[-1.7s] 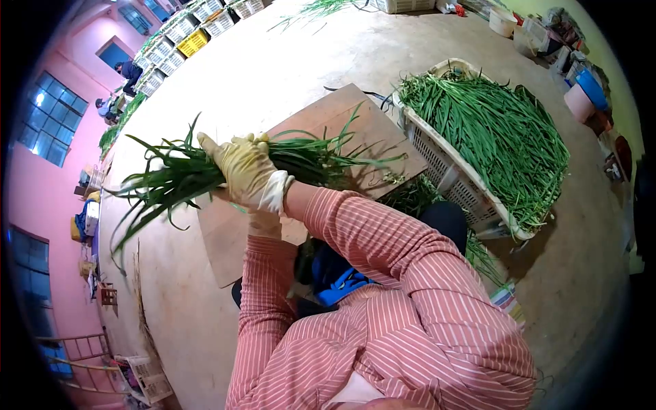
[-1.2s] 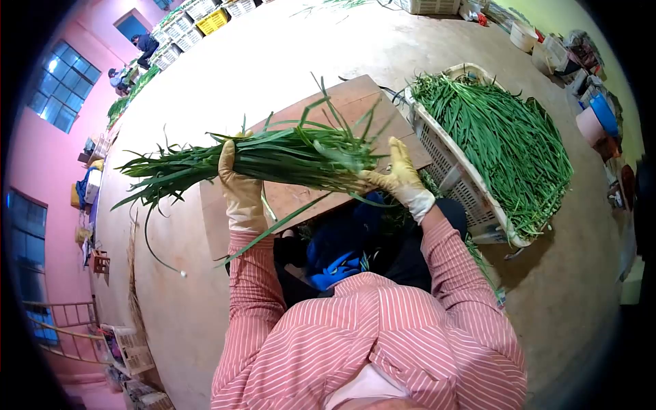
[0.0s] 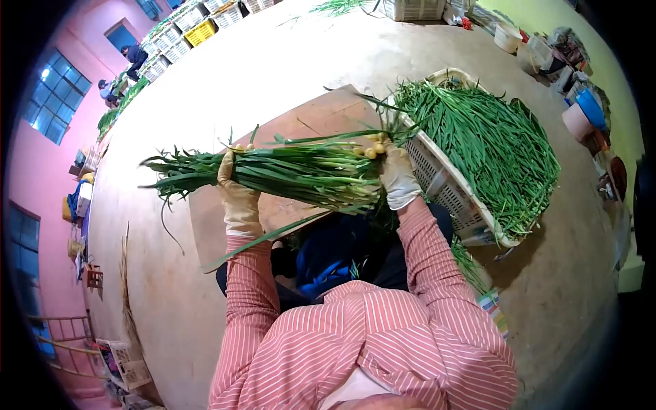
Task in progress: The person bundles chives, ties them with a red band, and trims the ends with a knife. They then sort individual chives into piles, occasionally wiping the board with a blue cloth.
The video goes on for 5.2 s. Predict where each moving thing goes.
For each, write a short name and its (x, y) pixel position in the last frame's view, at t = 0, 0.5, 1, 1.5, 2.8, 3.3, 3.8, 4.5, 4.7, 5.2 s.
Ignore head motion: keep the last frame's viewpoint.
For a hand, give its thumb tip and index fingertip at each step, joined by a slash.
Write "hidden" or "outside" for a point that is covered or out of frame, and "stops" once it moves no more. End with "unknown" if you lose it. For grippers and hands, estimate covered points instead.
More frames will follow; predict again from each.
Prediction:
large bunch of green chives: (266, 171) (233, 174) (232, 179) (236, 161) (243, 162) (247, 159) (252, 160) (239, 183) (233, 194) (244, 207)
left hand: (224, 155)/(236, 146) (184, 174)/(190, 163) (186, 174)/(191, 162) (201, 154)/(208, 144) (208, 165)/(214, 157) (211, 160)/(218, 150) (208, 174)/(215, 164) (190, 196)/(195, 182) (186, 199)/(189, 188) (190, 197)/(198, 184)
right hand: (386, 133)/(372, 137) (417, 168)/(431, 156) (364, 184)/(359, 189) (316, 200)/(309, 166) (420, 147)/(426, 142) (323, 152)/(329, 149) (324, 182)/(319, 172) (337, 192)/(334, 185) (376, 165)/(374, 158) (327, 179)/(331, 196)

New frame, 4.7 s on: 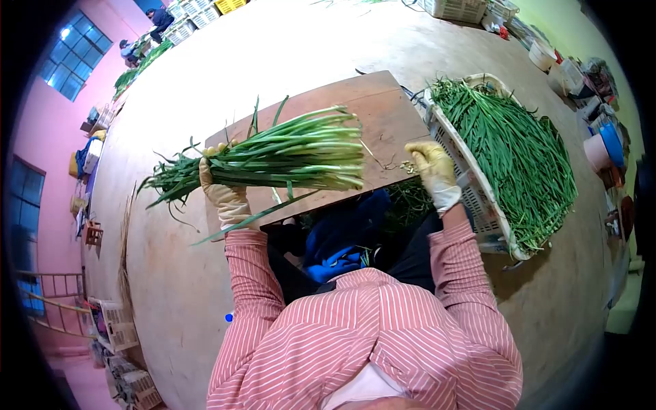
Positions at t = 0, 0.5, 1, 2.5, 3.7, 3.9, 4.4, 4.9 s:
large bunch of green chives: (256, 162) (267, 177) (255, 182) (350, 104) (315, 144) (314, 161) (296, 144) (276, 170)
left hand: (204, 161)/(210, 150) (210, 159)/(221, 146) (203, 168)/(211, 155) (365, 139)/(353, 109) (309, 169)/(330, 167) (315, 171)/(334, 169) (306, 174)/(321, 158) (284, 189)/(293, 170)
right hand: (410, 154)/(409, 147) (363, 161)/(362, 178) (392, 170)/(409, 132) (333, 159)/(335, 130) (308, 161)/(305, 153) (307, 151)/(309, 139) (282, 160)/(284, 152) (259, 179)/(283, 146)

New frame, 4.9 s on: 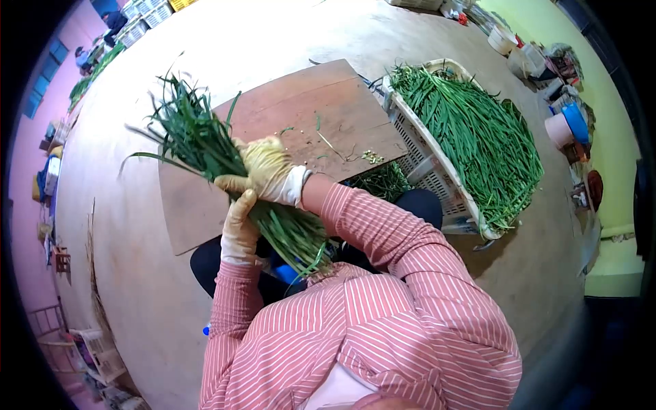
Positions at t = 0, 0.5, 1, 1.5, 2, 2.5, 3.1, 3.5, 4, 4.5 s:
large bunch of green chives: (236, 174) (192, 183) (168, 192) (172, 197) (170, 194) (179, 188) (209, 159) (260, 112) (274, 127) (277, 125)
left hand: (247, 194)/(254, 172) (177, 179)/(183, 160) (145, 193)/(150, 175) (143, 200)/(148, 181) (142, 199)/(148, 180) (159, 185)/(168, 165) (195, 152)/(211, 134) (251, 103)/(259, 103) (249, 156)/(242, 157) (270, 170)/(267, 175)
right hand: (219, 185)/(242, 147) (280, 175)/(286, 145) (291, 155)/(299, 127) (363, 119)/(382, 112) (276, 214)/(273, 206) (248, 192)/(242, 188) (285, 195)/(280, 139) (290, 153)/(288, 152) (308, 151)/(307, 156) (317, 141)/(319, 144)

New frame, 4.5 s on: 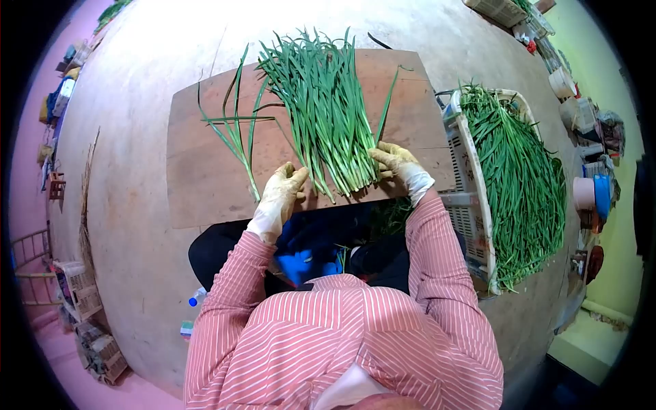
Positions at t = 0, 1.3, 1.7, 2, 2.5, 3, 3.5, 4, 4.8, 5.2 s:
large bunch of green chives: (325, 115) (320, 116) (315, 118) (299, 117) (247, 104) (300, 124) (298, 130) (298, 134) (299, 132) (300, 126)
small bunch of green chives: hidden hidden hidden (344, 118) (397, 83) stops
left hand: (304, 168)/(298, 169) (325, 166)/(335, 167) (322, 165)/(332, 167) (318, 169)/(324, 171) (259, 167)/(285, 144) (320, 184)/(330, 175) (314, 186)/(326, 188) (324, 192)/(328, 192) (331, 193)/(334, 188) (331, 197)/(331, 190)
right hand: (370, 151)/(369, 152) (338, 169)/(333, 161) (330, 172)/(327, 165) (340, 168)/(342, 160) (398, 127)/(403, 127) (397, 140)/(417, 121) (324, 179)/(325, 173) (346, 260)/(343, 255) (294, 122)/(301, 114) (296, 107)/(304, 108)

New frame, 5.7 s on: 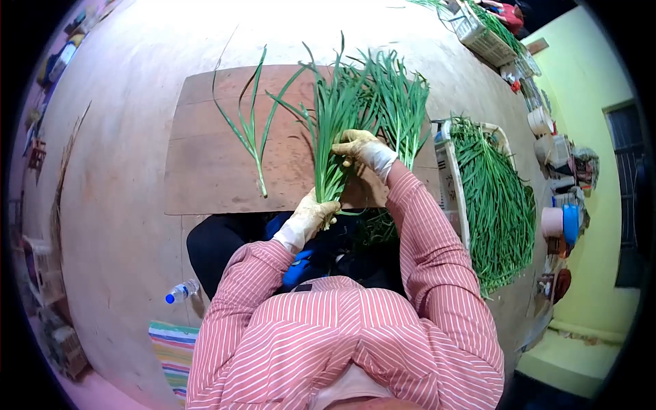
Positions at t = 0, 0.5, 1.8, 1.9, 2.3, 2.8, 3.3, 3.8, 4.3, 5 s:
large bunch of green chives: (332, 138) (365, 145) (340, 154) (334, 163) (319, 162) (317, 162) (323, 156) (326, 156) (331, 162) (337, 168)
left hand: (340, 204)/(336, 195) (349, 220)/(344, 208) (337, 199)/(341, 201) (330, 211)/(336, 211) (322, 219)/(328, 219) (330, 220)/(333, 219) (333, 220)/(344, 221) (326, 212)/(337, 222) (326, 216)/(336, 219) (343, 221)/(346, 221)
right hand: (331, 147)/(332, 146) (342, 167)/(345, 161) (460, 264)/(458, 251) (375, 230)/(364, 222) (346, 213)/(335, 210) (420, 216)/(428, 208) (335, 204)/(339, 207) (333, 228)/(338, 224) (336, 244)/(339, 238) (364, 217)/(365, 203)

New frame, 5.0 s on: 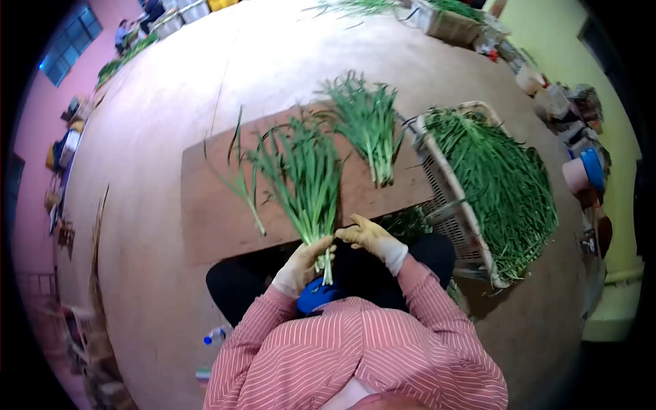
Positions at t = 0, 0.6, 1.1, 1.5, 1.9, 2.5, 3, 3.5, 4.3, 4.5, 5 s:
large bunch of green chives: (310, 195) (308, 162) (284, 149) (213, 200) (216, 212) (233, 214) (225, 214) (222, 220) (217, 202) (235, 216) (222, 224)
left hand: (327, 239)/(332, 239) (328, 231)/(310, 197) (309, 185)/(299, 162) (193, 186)/(193, 176) (184, 203)/(185, 192) (198, 199)/(199, 189) (188, 208)/(190, 192) (190, 215)/(196, 183) (217, 208)/(237, 181) (222, 220)/(250, 185) (199, 207)/(202, 195)
right hand: (341, 230)/(350, 219) (296, 191)/(299, 186) (291, 192)/(286, 176) (337, 207)/(333, 201) (332, 220)/(329, 210) (318, 232)/(319, 236) (379, 198)/(346, 191) (335, 209)/(321, 181) (279, 229)/(275, 203) (274, 256)/(271, 249) (344, 228)/(339, 227)

